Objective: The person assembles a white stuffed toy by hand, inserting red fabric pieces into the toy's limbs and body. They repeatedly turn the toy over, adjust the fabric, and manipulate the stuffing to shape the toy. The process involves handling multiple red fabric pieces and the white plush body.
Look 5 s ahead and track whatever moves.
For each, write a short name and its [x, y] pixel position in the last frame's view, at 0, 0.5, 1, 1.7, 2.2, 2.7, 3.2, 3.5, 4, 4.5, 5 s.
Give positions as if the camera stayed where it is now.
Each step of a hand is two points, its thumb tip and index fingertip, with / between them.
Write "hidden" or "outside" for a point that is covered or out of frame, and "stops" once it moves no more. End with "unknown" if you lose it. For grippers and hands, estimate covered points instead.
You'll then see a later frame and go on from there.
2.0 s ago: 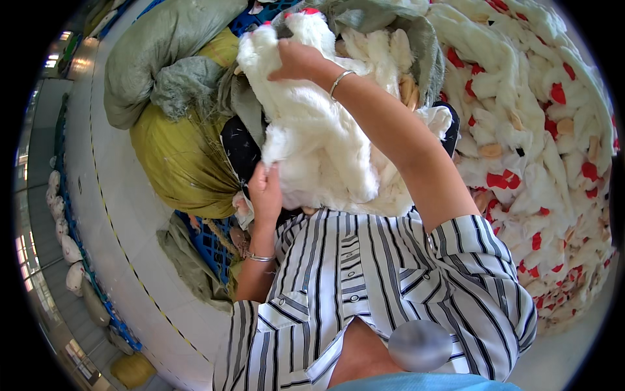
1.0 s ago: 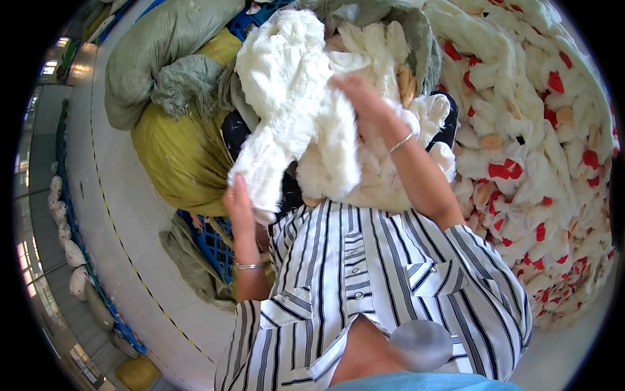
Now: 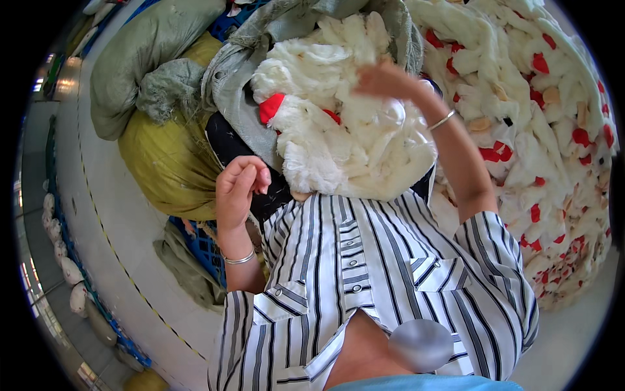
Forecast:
white plush lamb toy skin: [314, 83] [300, 105] [291, 126] [309, 131] [311, 127] [297, 114] [298, 178] [316, 155] [342, 109] [316, 130] [305, 133]
left hand: [249, 166]/[262, 169] [277, 144]/[286, 128] [275, 159]/[281, 138] [254, 153]/[248, 178] [251, 142]/[269, 137] [248, 102]/[247, 81] [238, 214]/[268, 191] [288, 99]/[322, 82] [284, 91]/[286, 51] [224, 68]/[223, 49] [155, 110]/[157, 90]
right hand: [362, 78]/[361, 70] [315, 191]/[303, 176] [322, 145]/[337, 169] [337, 107]/[325, 91] [344, 105]/[336, 86] [341, 159]/[326, 139] [387, 62]/[361, 61] [340, 119]/[316, 87] [382, 69]/[384, 44] [380, 52]/[358, 33] [428, 37]/[409, 26]

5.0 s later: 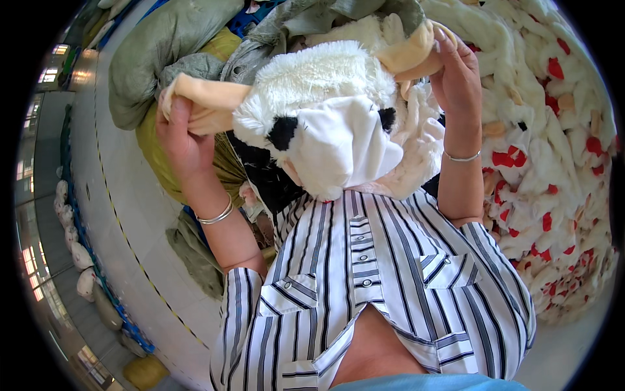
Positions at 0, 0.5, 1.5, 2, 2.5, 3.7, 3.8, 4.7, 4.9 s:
white plush lamb toy skin: [322, 127] [325, 130] [341, 132] [350, 135] [352, 136] [339, 129] [334, 125] stops
left hand: [177, 99]/[179, 80] [209, 118]/[204, 125] [278, 80]/[279, 74] [313, 78]/[319, 78] [316, 81]/[320, 74] [199, 105]/[203, 97] [199, 107]/[203, 103] [305, 76]/[312, 75] [295, 75]/[304, 73]
right hand: [443, 38]/[425, 27] [418, 50]/[408, 59] [354, 56]/[349, 50] [328, 84]/[326, 93] [337, 79]/[332, 86] [397, 91]/[399, 83] [407, 77]/[402, 69] [365, 123]/[363, 124] [366, 124]/[357, 114]

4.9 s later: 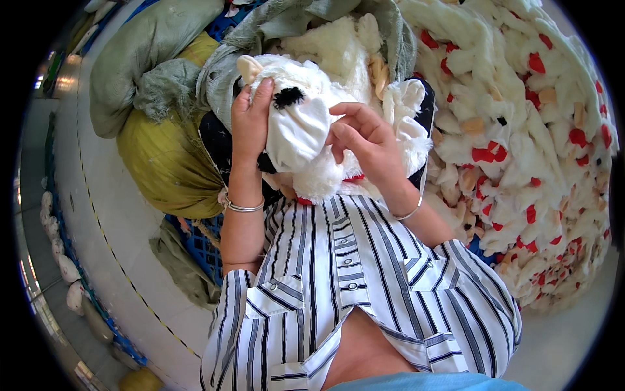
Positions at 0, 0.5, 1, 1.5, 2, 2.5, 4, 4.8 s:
white plush lamb toy skin: [305, 132] [310, 129] [285, 90] [297, 83] [299, 85] [287, 92] [289, 106] [295, 111]
left hand: [267, 79]/[276, 77] [270, 82]/[277, 78] [205, 28]/[193, 21] [270, 87]/[259, 72] [307, 106]/[300, 80] [264, 80]/[265, 71] [256, 87]/[259, 77] [260, 73]/[263, 68]
right hand: [337, 125]/[329, 115] [308, 131]/[312, 133] [340, 31]/[320, 40] [317, 98]/[325, 92] [314, 88]/[304, 87] [299, 78]/[301, 56] [293, 38]/[299, 53] [290, 70]/[286, 70]

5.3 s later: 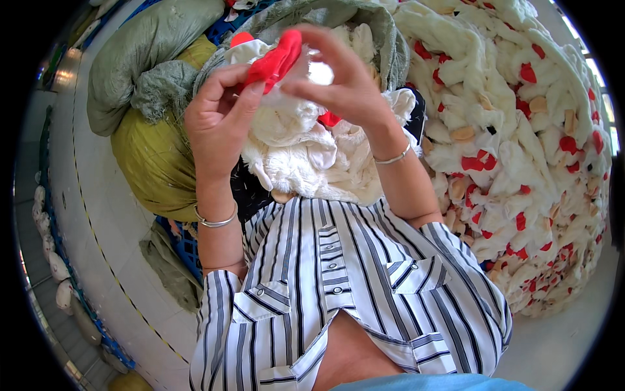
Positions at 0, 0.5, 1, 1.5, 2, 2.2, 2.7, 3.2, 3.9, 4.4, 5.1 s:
white plush lamb toy skin: [288, 112] [259, 103] [269, 113] [277, 110] [301, 123] [303, 123] [308, 121] [311, 119] [312, 126] [313, 132] [310, 131]
left hand: [249, 83]/[247, 73] [116, 109]/[122, 93] [108, 118]/[115, 109] [128, 60]/[138, 55] [295, 62]/[289, 46] [289, 55]/[288, 47] [297, 52]/[298, 42] [304, 60]/[301, 53] [314, 83]/[310, 83] [305, 95]/[299, 94] [301, 86]/[299, 77]
right hand: [294, 78]/[289, 49] [295, 123]/[300, 94] [379, 27]/[365, 14] outside [329, 44]/[331, 38] [335, 49]/[338, 44] [344, 35]/[349, 42] [377, 11]/[380, 20] [320, 71]/[324, 82] [319, 90]/[321, 95] [328, 83]/[315, 79]

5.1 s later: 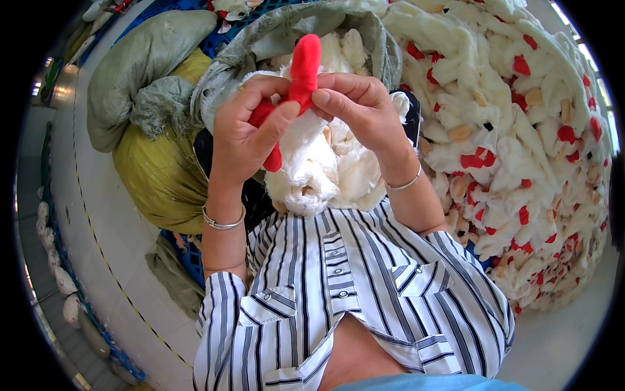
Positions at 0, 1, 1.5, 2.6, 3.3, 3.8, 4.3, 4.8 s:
white plush lamb toy skin: [303, 145] [298, 96] [289, 107] [265, 90] [270, 114] [265, 121] [248, 166] hidden
left hand: [291, 101]/[289, 92] [151, 61]/[152, 54] [284, 138]/[286, 135] [258, 144]/[264, 137] [205, 168]/[216, 170] [252, 121]/[259, 125] [213, 167]/[233, 160] [219, 139]/[230, 138]
right hand: [317, 96]/[304, 93] [365, 26]/[354, 29] [328, 91]/[334, 94] [290, 99]/[301, 98] [344, 100]/[353, 105] [283, 114]/[293, 119] [277, 207]/[285, 203] [316, 48]/[315, 49]

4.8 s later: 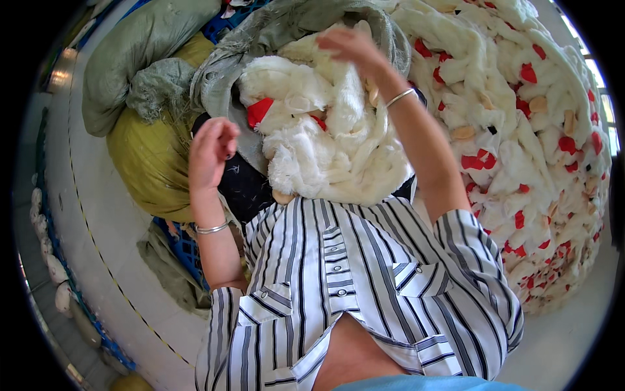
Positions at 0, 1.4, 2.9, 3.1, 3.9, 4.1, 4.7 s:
white plush lamb toy skin: [291, 93] [305, 84] [309, 78] [310, 87] [286, 99] [307, 116] [311, 112]
left hand: [218, 124]/[230, 124] [272, 109]/[274, 66] [123, 47]/[131, 44] [114, 57]/[119, 50] [207, 59]/[224, 42] [244, 66]/[248, 40] [257, 55]/[280, 47]
right hand: [327, 35]/[325, 37] [339, 84]/[334, 62] [448, 47]/[432, 30] [484, 63]/[471, 39] [429, 8]/outside [366, 19]/[360, 4] [344, 73]/[350, 44]

